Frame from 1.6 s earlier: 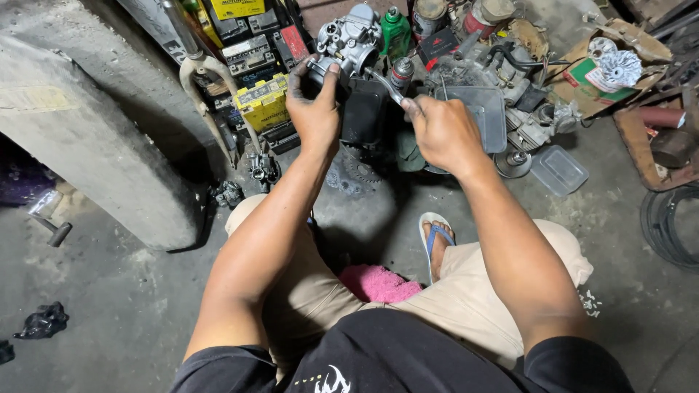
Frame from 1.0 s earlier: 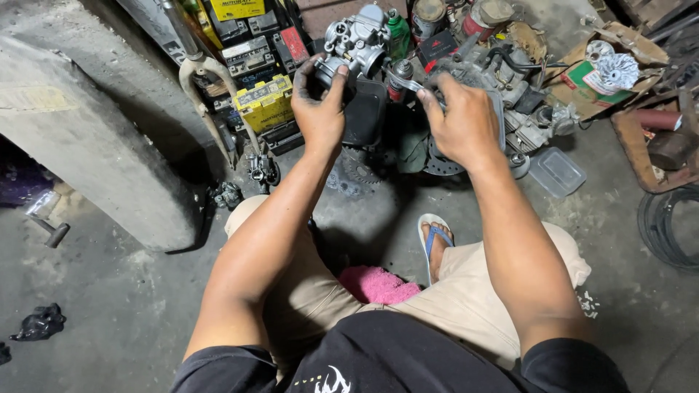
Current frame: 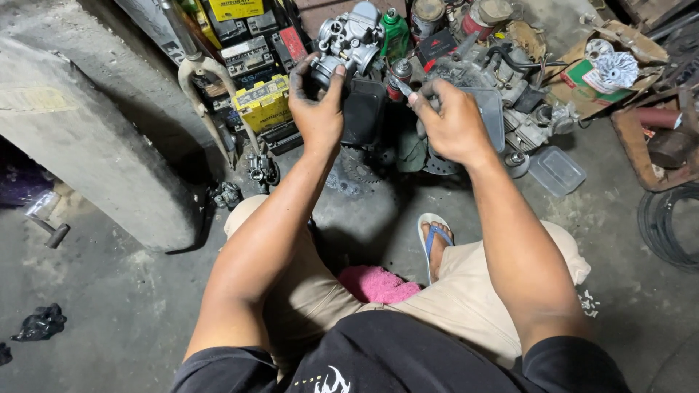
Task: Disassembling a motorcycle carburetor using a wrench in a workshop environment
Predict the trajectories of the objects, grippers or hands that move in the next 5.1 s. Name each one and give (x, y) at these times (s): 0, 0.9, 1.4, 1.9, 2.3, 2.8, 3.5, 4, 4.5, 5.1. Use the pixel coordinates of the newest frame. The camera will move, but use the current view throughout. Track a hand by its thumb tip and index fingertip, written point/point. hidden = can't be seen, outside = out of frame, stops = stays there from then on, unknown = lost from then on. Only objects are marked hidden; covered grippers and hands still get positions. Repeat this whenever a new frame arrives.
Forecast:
silver metal carburetor: (347, 44) (349, 44) (357, 47) (361, 50) (365, 49) (368, 48) (357, 47) (353, 41) (348, 41) (342, 44)
small dark cleaning brush: (413, 96) (406, 99) (421, 84) (421, 78) (409, 78) (397, 85) (393, 89) (394, 89) (395, 89) (389, 94)
left hand: (341, 73)/(321, 57) (338, 73)/(320, 58) (350, 75)/(328, 55) (354, 76)/(332, 53) (356, 75)/(334, 52) (362, 77)/(338, 52) (345, 72)/(327, 59) (332, 68)/(325, 62) (320, 65)/(321, 61) (305, 63)/(323, 61)
right hand: (417, 100)/(421, 103) (416, 108)/(416, 103) (429, 90)/(433, 81) (432, 88)/(441, 79) (417, 94)/(423, 80) (409, 96)/(411, 84) (409, 104)/(414, 92) (409, 104)/(412, 91) (404, 102)/(408, 93) (396, 106)/(399, 95)

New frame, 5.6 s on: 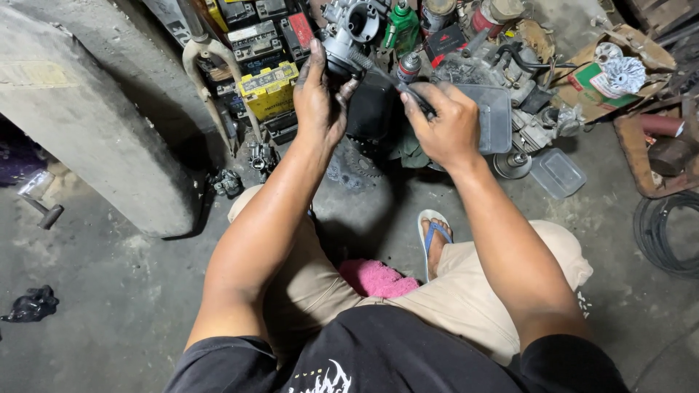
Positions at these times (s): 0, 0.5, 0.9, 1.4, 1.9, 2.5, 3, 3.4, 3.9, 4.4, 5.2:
silver metal carburetor: (352, 31) (355, 28) (357, 29) (361, 29) (362, 26) (359, 23) (357, 24) (360, 26) (368, 30) (371, 32) (379, 35)
small dark cleaning brush: (401, 86) (414, 79) (420, 84) (418, 80) (425, 83) (426, 84) (415, 87) (457, 60) (436, 70) (442, 68) (452, 64)
left hand: (311, 47)/(332, 47) (331, 50)/(327, 41) (350, 55)/(329, 37) (354, 55)/(333, 37) (352, 56)/(332, 39) (348, 55)/(329, 38) (345, 54)/(327, 38) (347, 55)/(328, 38) (358, 60)/(338, 37) (362, 62)/(342, 38) (360, 62)/(345, 38)
right hand: (409, 97)/(412, 86) (420, 92)/(424, 89) (424, 91)/(437, 97) (431, 88)/(440, 91) (427, 91)/(430, 88) (425, 93)/(434, 84) (418, 91)/(427, 100) (458, 80)/(462, 77) (445, 82)/(452, 75) (451, 78)/(460, 68) (460, 73)/(465, 62)

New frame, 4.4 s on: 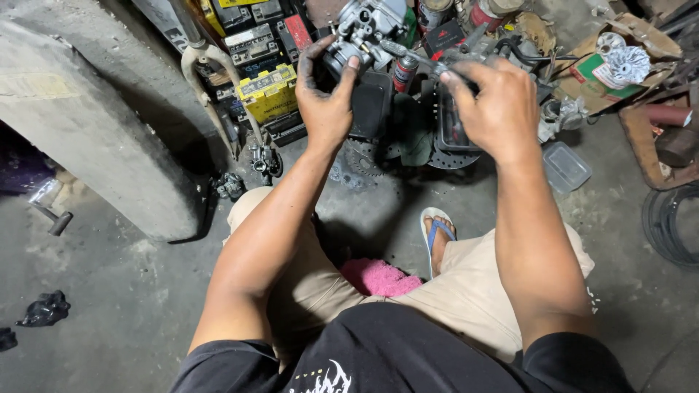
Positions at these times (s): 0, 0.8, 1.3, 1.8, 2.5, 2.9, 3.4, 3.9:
silver metal carburetor: (366, 33) (374, 35) (375, 36) (379, 40) (374, 38) (374, 39) (374, 40) (378, 45)
small dark cleaning brush: (438, 67) (448, 62) (448, 60) (456, 63) (446, 64) (448, 62) (440, 67) (439, 52)
right hand: (447, 76)/(456, 66) (456, 71)/(462, 60) (458, 70)/(463, 58) (466, 71)/(470, 60) (456, 73)/(462, 63) (456, 70)/(462, 60) (452, 74)/(457, 62) (453, 65)/(461, 54)

